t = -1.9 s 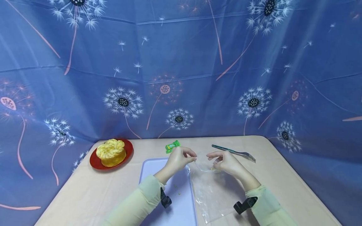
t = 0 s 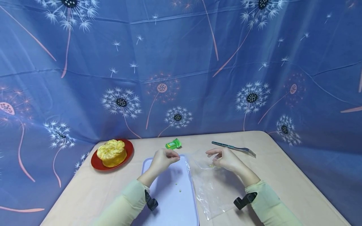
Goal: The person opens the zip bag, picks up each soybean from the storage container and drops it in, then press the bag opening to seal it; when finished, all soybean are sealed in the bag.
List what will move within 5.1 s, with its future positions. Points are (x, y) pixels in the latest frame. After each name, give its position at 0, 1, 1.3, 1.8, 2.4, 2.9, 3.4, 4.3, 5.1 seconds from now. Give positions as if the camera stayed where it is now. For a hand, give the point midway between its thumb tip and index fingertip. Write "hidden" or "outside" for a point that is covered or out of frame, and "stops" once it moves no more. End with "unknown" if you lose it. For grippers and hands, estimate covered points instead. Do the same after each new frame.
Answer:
small yellow soybean: (176, 184) (176, 184) (176, 184) (175, 183) (177, 181) (190, 158) (198, 158) hidden hidden
left hand: (182, 160) (194, 150) (182, 157) (179, 183) (181, 180) (193, 159) (202, 158) (186, 180) (184, 193)

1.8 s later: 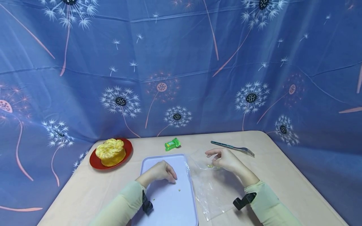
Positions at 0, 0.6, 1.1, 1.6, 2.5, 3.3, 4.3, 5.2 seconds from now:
small yellow soybean: (175, 183) (177, 180) (189, 157) (197, 157) hidden hidden hidden hidden
small yellow soybean: (179, 190) (179, 190) (179, 190) (179, 190) (179, 190) (180, 191) (197, 155) hidden
left hand: (178, 183) (180, 179) (192, 158) (201, 157) (185, 180) (184, 192) (201, 156) (177, 167)

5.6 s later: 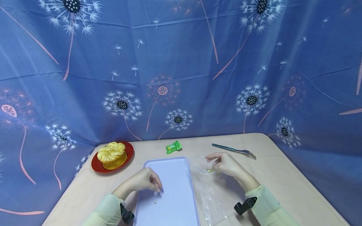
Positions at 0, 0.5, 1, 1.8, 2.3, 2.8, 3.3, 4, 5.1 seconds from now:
small yellow soybean: (155, 203) (156, 203) (166, 186) (196, 159) hidden hidden hidden hidden hidden
left hand: (163, 192) (160, 205) (168, 188) (199, 160) (199, 153) (199, 160) (200, 160) (198, 159) (219, 162)
right hand: (214, 164) (214, 165) (214, 164) (213, 164) (214, 164) (215, 162) (219, 156) (224, 158) (221, 161)

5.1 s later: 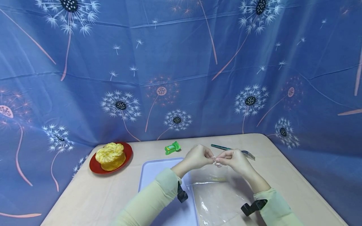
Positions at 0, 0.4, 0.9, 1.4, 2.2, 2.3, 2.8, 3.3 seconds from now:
left hand: (218, 163) (219, 165) (211, 166) (200, 166) (194, 163) (194, 163) (192, 155) (191, 152)
right hand: (220, 161) (222, 163) (225, 163) (226, 162) (232, 161) (231, 161) (231, 158) (235, 158)

